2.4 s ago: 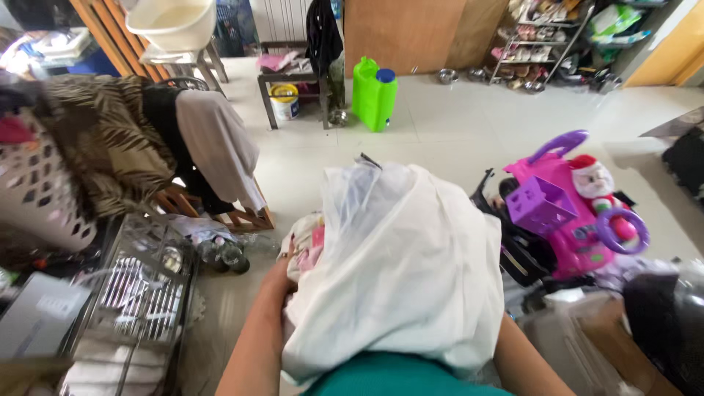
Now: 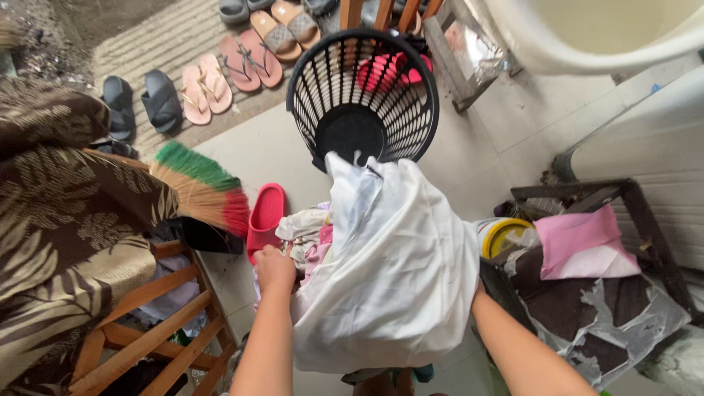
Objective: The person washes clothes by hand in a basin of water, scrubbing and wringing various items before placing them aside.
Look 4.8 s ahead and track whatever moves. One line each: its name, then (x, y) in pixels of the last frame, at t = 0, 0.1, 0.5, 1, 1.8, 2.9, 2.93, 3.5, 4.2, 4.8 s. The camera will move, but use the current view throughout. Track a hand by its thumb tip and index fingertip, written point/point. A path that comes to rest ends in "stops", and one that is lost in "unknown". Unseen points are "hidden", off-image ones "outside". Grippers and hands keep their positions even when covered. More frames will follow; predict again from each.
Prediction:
bundle of mixed laundry: (363, 264) (368, 261) (364, 271) (354, 243) (443, 142) stops
white garment: (391, 264) (392, 263) (394, 264) (387, 236) (471, 137) stops
black plastic laundry basket: (363, 105) (363, 105) (363, 105) (350, 87) outside hidden hidden hidden outside outside
cream floral garment: (303, 228) (302, 228) (296, 251) stops
left hand: (288, 242)/(273, 250) (288, 254)/(272, 256) (374, 276)/(304, 271) (369, 247)/(300, 258) (346, 312)/(277, 353) (397, 88)/(313, 104) (411, 62)/(325, 77) outside outside outside

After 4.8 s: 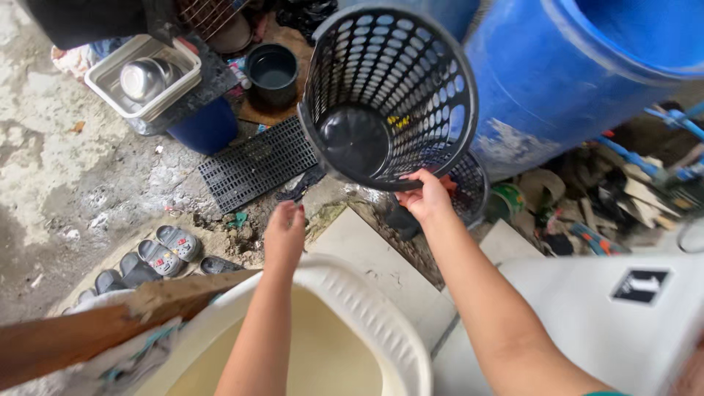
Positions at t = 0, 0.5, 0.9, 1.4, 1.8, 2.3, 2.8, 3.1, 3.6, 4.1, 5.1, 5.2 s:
white garment: outside outside outside outside outside outside outside outside (308, 321) stops
black plastic laundry basket: (387, 97) (344, 170) (360, 213) (420, 232) stops
left hand: (302, 213)/(293, 206) (306, 203)/(291, 203) (300, 201)/(288, 191) outside outside outside outside outside outside outside outside outside
right hand: (414, 174)/(413, 175) (375, 214)/(378, 210) (402, 246)/(408, 251) (312, 299)/(310, 294) outside outside outside outside outside outside outside outside

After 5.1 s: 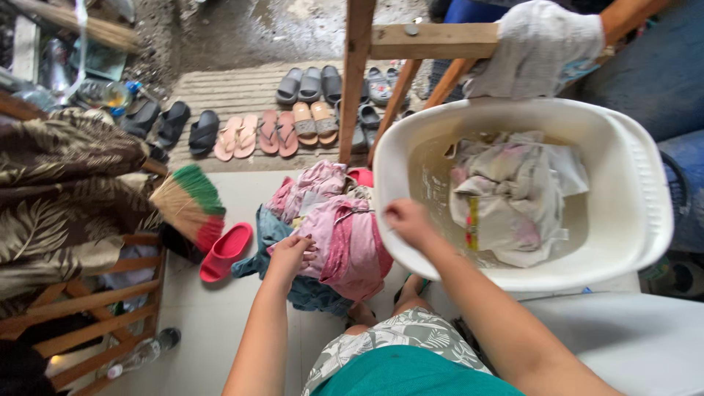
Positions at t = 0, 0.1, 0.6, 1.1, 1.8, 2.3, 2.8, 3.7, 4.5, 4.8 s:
light pink garment: (341, 242) (331, 241) (328, 246) (339, 249) (342, 247) (327, 245) (329, 240) (512, 207) (462, 188) (449, 181)
dark pink polka-dot garment: (380, 255) (380, 255) (380, 255) (380, 255) hidden hidden (372, 239) (551, 241) (503, 224) (469, 223)
small gray cord: hidden hidden hidden (357, 188) (403, 51) (394, 57) stops
left hand: (308, 240)/(313, 242) (301, 248)/(306, 250) (318, 279)/(320, 287) (304, 247)/(309, 251) (338, 237)/(344, 241) (319, 271)/(326, 275) (305, 309)/(274, 306) (436, 218)/(425, 218) (454, 226)/(432, 188) (435, 231)/(417, 205)
right hand: (393, 215)/(391, 207) (353, 227)/(350, 215) (350, 227)/(354, 220) (368, 185)/(365, 185) (397, 78)/(410, 64) (345, 231)/(353, 235) (325, 256)/(332, 264) (553, 201)/(558, 209) (458, 206)/(464, 171) (426, 208)/(431, 178)

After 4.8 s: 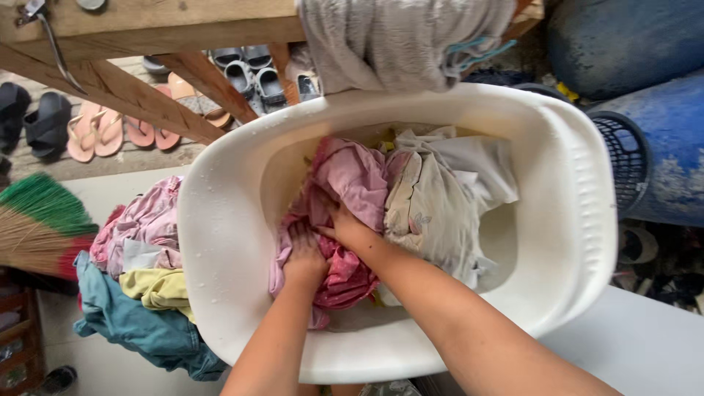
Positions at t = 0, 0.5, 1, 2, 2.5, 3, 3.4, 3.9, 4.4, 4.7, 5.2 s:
light pink garment: (347, 187) (334, 185) (341, 174) (301, 229) (327, 198) (329, 189) (315, 197) (323, 187) (321, 185) (316, 182) (314, 203)
left hand: (334, 256)/(307, 224) (321, 218)/(312, 195) (303, 217)/(296, 194) (246, 197)/(253, 205) (328, 228)/(301, 198) (322, 211)/(305, 188) (276, 190)/(282, 194) (331, 205)/(311, 172) (327, 199)/(307, 175) (326, 221)/(290, 185) (302, 231)/(276, 203)
right hand: (315, 231)/(318, 189) (306, 216)/(302, 188) (330, 185)/(335, 166) (355, 278)/(368, 268) (334, 224)/(342, 191) (336, 208)/(340, 193) (358, 188)/(358, 186) (339, 196)/(351, 176) (343, 195)/(348, 173) (348, 206)/(348, 197) (342, 214)/(348, 198)

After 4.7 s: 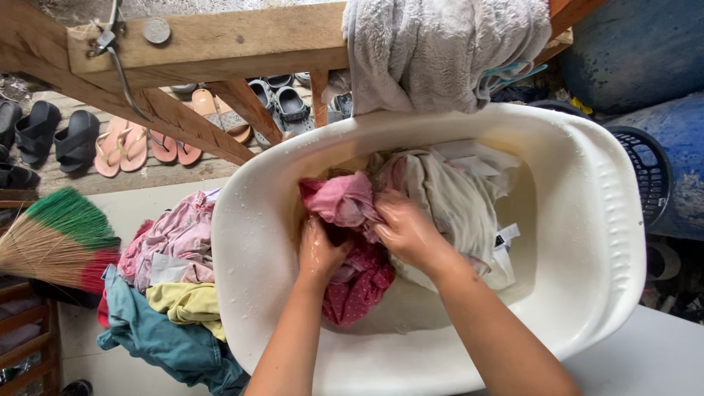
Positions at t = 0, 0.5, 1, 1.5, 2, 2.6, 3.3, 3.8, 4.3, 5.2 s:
light pink garment: (341, 200) (339, 218) (345, 208) (353, 210) (395, 191) (379, 177) (423, 144) (426, 139) (448, 133) outside
left hand: (350, 238)/(314, 202) (326, 248)/(301, 220) (337, 244)/(321, 223) (370, 282)/(326, 241) (422, 258)/(439, 250) (381, 252)/(393, 222) (515, 197)/(508, 165) (591, 161)/(575, 126) outside (512, 216)/(515, 223)
right hand: (375, 225)/(375, 216) (366, 232)/(372, 216) (359, 235)/(365, 227) (406, 321)/(400, 316) (491, 236)/(436, 242) (472, 245)/(455, 246) (584, 212)/(561, 203) (650, 148)/(579, 151) (673, 172)/(619, 163) outside

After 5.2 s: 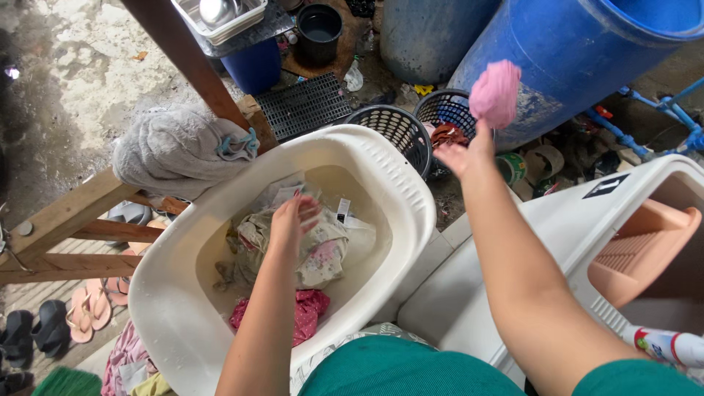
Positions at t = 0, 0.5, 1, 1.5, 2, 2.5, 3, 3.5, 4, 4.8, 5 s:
light pink garment: (495, 93) (465, 138) stops
dark pink polka-dot garment: (303, 314) (273, 308) (273, 301) (255, 285) (259, 291) (249, 253) (226, 226) (237, 239) (232, 212) (252, 243) (279, 244)
left hand: (295, 198)/(307, 201) (251, 297)/(254, 299) (261, 307)/(259, 314) (266, 298)/(244, 281) (270, 300)/(240, 281) (209, 270)/(217, 260) (202, 230)/(203, 221) (193, 244)/(224, 219) (208, 197)/(208, 196) (254, 192)/(279, 196) (309, 212)/(303, 218)
right hand: (483, 122)/(456, 140) (294, 305)/(300, 289) (289, 294)/(296, 289) (284, 289)/(284, 273) (275, 278)/(275, 276) (287, 225)/(276, 223) (248, 213)/(244, 211) (253, 215)/(239, 207) (296, 215)/(287, 200) (239, 303)/(243, 298) (277, 307)/(275, 299)

